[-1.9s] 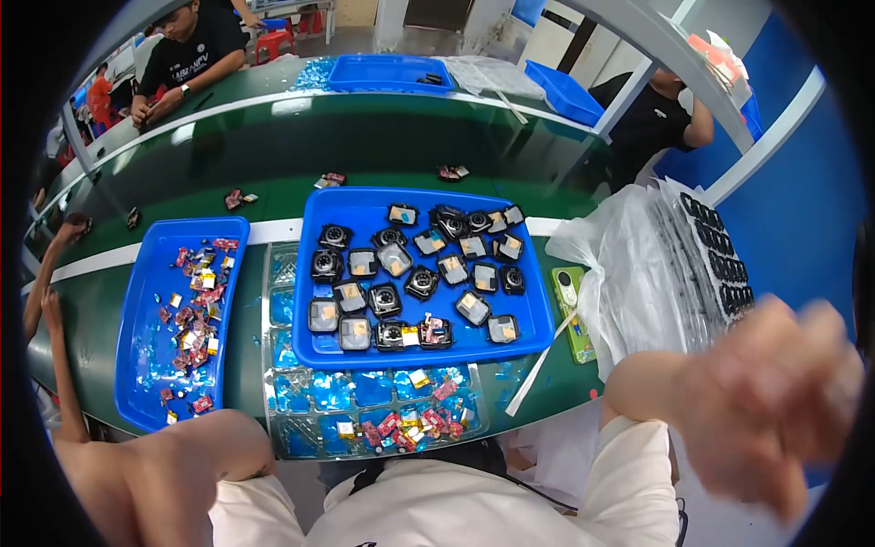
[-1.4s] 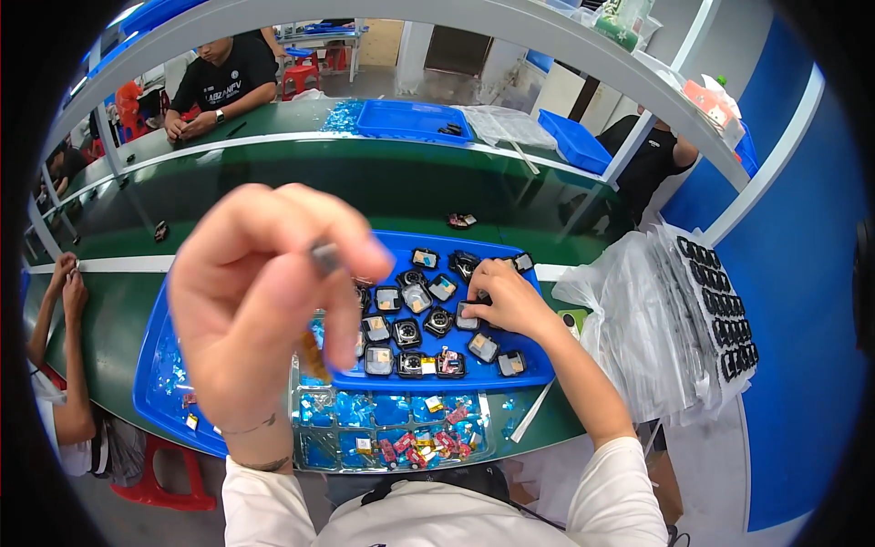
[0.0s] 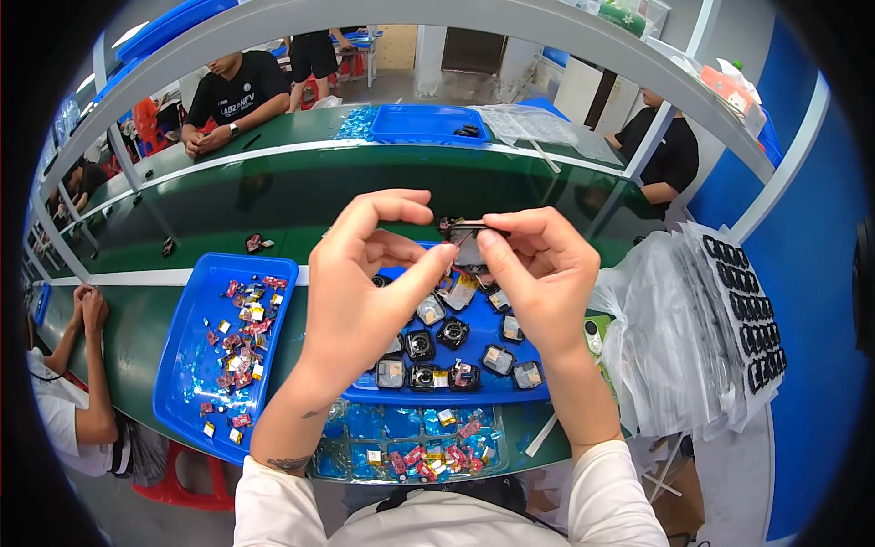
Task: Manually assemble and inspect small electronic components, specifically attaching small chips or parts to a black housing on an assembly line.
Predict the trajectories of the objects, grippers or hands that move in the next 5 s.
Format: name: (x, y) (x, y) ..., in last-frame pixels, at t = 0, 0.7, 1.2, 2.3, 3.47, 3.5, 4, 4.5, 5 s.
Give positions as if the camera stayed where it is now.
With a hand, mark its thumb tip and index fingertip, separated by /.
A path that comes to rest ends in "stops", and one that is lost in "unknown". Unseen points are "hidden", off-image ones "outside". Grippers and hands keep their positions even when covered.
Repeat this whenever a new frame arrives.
black square housing: (468, 243) (476, 234) (477, 236) (465, 240) (495, 254) stops
red circuit board with battery: (446, 235) (462, 240) (466, 244) (460, 243) (496, 253) stops
red circuit board with battery: hidden hidden hidden hidden hidden hidden (453, 457) (469, 391) (457, 274)
left hand: (446, 245)/(432, 224) (453, 253)/(448, 249) (456, 255)/(451, 251) (448, 240)/(440, 235) (369, 202)/(375, 160) (370, 204)/(377, 162) (440, 221)/(430, 197) (467, 294)/(464, 266) (454, 297)/(460, 233)
right hand: (486, 237)/(486, 223) (485, 237)/(495, 221) (490, 235)/(496, 219) (472, 258)/(483, 229) (548, 228)/(548, 221) (544, 229)/(543, 222) (466, 469)/(461, 448) (487, 386)/(479, 367) (469, 277)/(461, 246)

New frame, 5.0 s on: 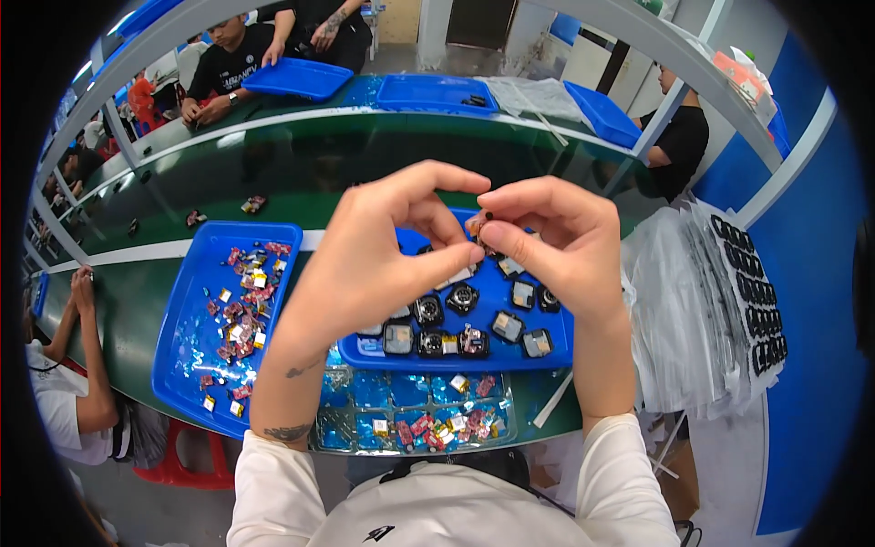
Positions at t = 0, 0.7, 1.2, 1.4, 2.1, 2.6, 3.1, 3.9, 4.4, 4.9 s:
red circuit board with battery: (479, 230) (461, 212) (443, 217) (448, 221) (442, 215) (448, 219) (441, 218) (444, 212) (440, 212) (438, 208)
left hand: (475, 253)/(481, 190) (478, 229)/(463, 217) (478, 232)/(473, 224) (482, 238)/(480, 229) (476, 226)/(471, 225) (484, 233)/(483, 231) (480, 230)/(476, 225) stops
right hand: (491, 233)/(484, 201) (491, 249)/(487, 223) (513, 229)/(506, 223) (518, 224)/(505, 227) (519, 227)/(507, 226) (520, 228)/(504, 230) (513, 226)/(510, 225) (514, 224)/(510, 225) (508, 228)/(507, 220) (459, 308)/(472, 281)

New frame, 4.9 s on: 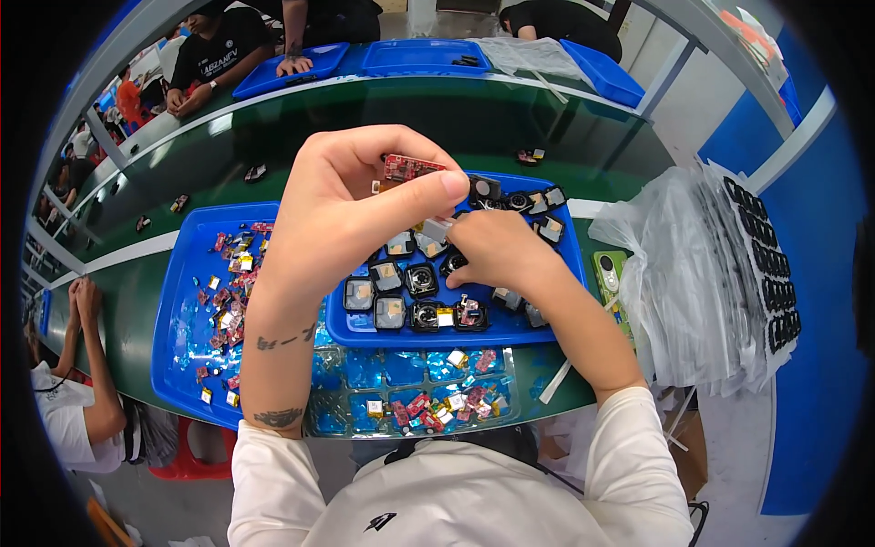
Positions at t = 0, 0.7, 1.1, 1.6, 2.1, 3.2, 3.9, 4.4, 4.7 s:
red circuit board with battery: (409, 168) (412, 163) (411, 163) (421, 165) (381, 142) (424, 174) (431, 171) (481, 161) (488, 160)
black square housing: (454, 267) (461, 254) (463, 244) (466, 228) (471, 201) (491, 173) (484, 168) (506, 155) (506, 160)
left hand: (456, 184)/(453, 178) (452, 172)/(449, 167) (451, 168)/(445, 165) (457, 172)/(449, 166) (426, 141)/(424, 141) (449, 177)/(447, 166) (455, 172)/(452, 162) (460, 181)/(448, 176) (471, 169)/(465, 167)
right hand: (454, 278)/(467, 248) (475, 242)/(459, 239) (434, 279)/(427, 254) (433, 316)/(429, 291) (450, 188)/(451, 173) (469, 176)/(473, 148) (478, 167)/(483, 148) (500, 150)/(511, 133) (495, 164)/(522, 160)

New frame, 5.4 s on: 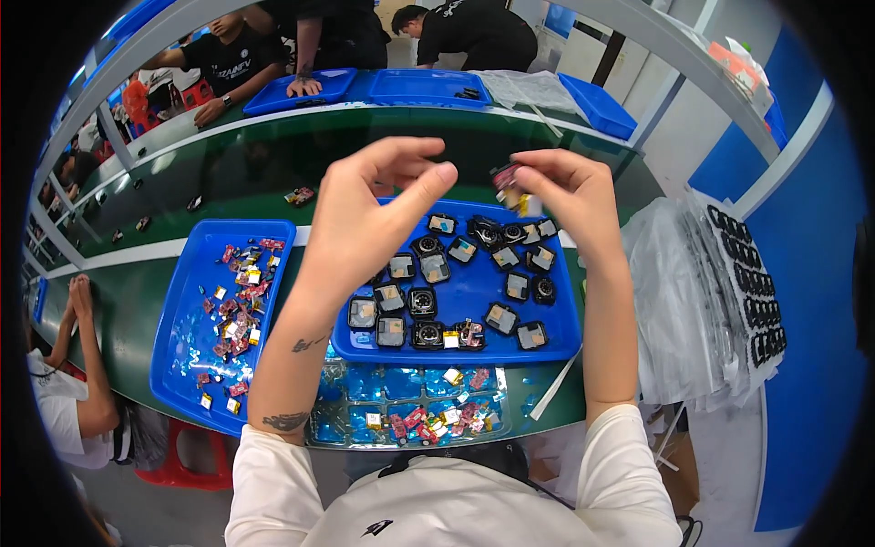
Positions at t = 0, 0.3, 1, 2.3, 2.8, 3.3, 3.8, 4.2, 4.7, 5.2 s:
red circuit board with battery: (506, 178) (554, 202) (507, 214) (507, 214) (507, 214) (507, 214) (507, 214) (507, 214) hidden hidden
black square housing: (513, 179) (556, 203) (507, 216) (507, 216) (507, 216) (507, 216) (507, 216) (507, 216) hidden hidden
red circuit board with battery: hidden hidden (429, 407) (495, 206) (472, 220) (470, 210) (461, 202) (451, 205) stops
black square housing: (500, 319) (500, 319) (500, 319) (500, 319) (500, 319) (500, 319) (500, 319) (490, 304) (485, 213) (487, 213)
left hand: (448, 169)/(438, 151) (431, 150)/(434, 136) (463, 155)/(450, 191) (458, 214)/(465, 196) (470, 234)/(468, 223) (475, 222)/(474, 221) (469, 212)/(467, 215) (470, 210)/(466, 210) (457, 205)/(447, 209) (458, 202)/(448, 207)
right hand: (522, 173)/(515, 152) (558, 190)/(558, 192) (442, 407)/(430, 398) (498, 230)/(507, 224) (496, 215)/(495, 206) (509, 214)/(500, 226) (502, 228)/(495, 214) (497, 305)/(489, 290) (478, 212)/(479, 190) (475, 217)/(478, 194)

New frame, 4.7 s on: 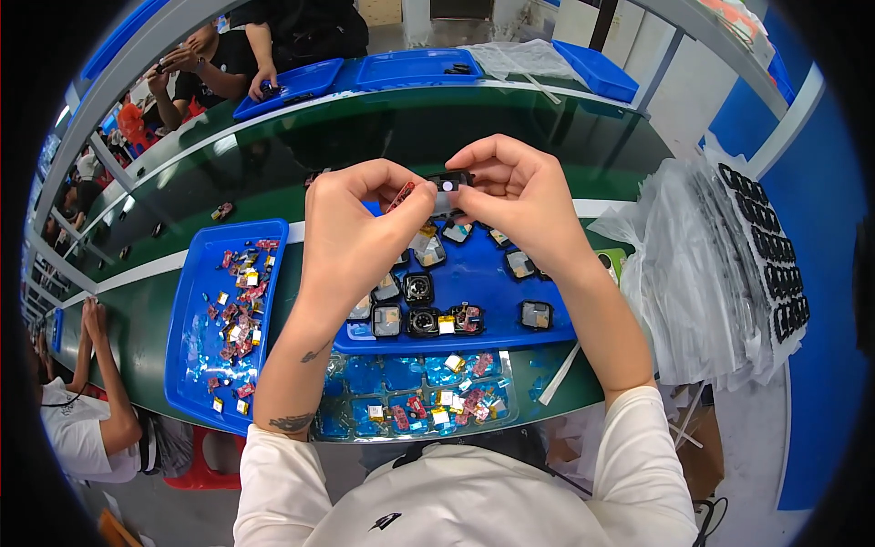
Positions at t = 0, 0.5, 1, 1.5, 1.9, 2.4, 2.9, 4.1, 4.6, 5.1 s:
red circuit board with battery: (402, 196) (404, 193) (438, 167) (452, 170) (453, 174) (447, 173) (474, 141) (481, 214) (481, 214) hidden
black square housing: (451, 193) (450, 193) (466, 174) (469, 171) (462, 174) (453, 174) (485, 137) (484, 216) (484, 216) hidden
red circuit board with battery: hidden hidden hidden hidden hidden hidden hidden (418, 402) (449, 285) (444, 196)
left hand: (427, 187)/(420, 193) (427, 184)/(420, 190) (440, 185)/(432, 181) (446, 184)/(444, 184) (453, 192)/(449, 187) (450, 187)/(439, 182) (420, 162)/(409, 154) (419, 159)/(409, 164) (437, 188)/(429, 183) (426, 203)/(422, 190)
right hand: (454, 192)/(453, 168) (448, 197)/(451, 172) (477, 167)/(482, 155) (487, 170)/(482, 152) (473, 177)/(467, 158) (470, 181)/(468, 155) (505, 134)/(501, 118) (432, 415)/(424, 402) (448, 266)/(449, 245) (455, 196)/(434, 139)

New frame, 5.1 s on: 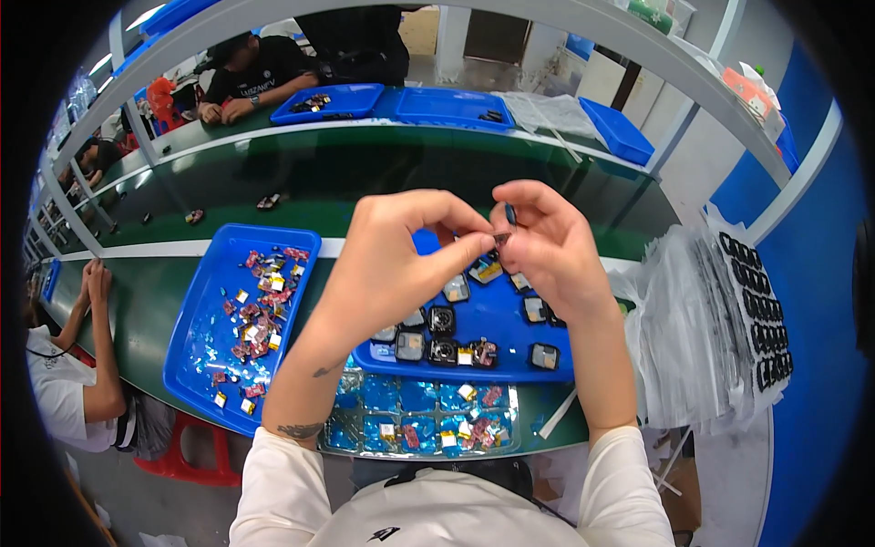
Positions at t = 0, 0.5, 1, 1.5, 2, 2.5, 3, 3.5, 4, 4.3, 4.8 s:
red circuit board with battery: (499, 241) (517, 227) (475, 241) (462, 232) (455, 215) (460, 225) (459, 226) (456, 222) (432, 226) stops
black square housing: (442, 320) (442, 320) (442, 320) (442, 320) (442, 320) (442, 320) (450, 307) (459, 295) (479, 235) stops
left hand: (484, 244)/(481, 232) (502, 244)/(496, 227) (497, 241)/(490, 237) (499, 240)/(496, 235) (494, 224)/(488, 223) (497, 233)/(493, 226) (500, 235)/(492, 231) (493, 234)/(488, 229) (458, 233)/(457, 233) (463, 227)/(459, 222) (462, 227)/(459, 219)
right hand: (510, 242)/(496, 190) (536, 223)/(536, 197) (527, 226)/(519, 218) (532, 222)/(515, 237) (486, 249)/(479, 232) (447, 331)/(445, 298) (462, 308)/(448, 299) (467, 323)/(475, 303) (473, 240)/(471, 217) (470, 241)/(461, 213) (473, 238)/(465, 212)

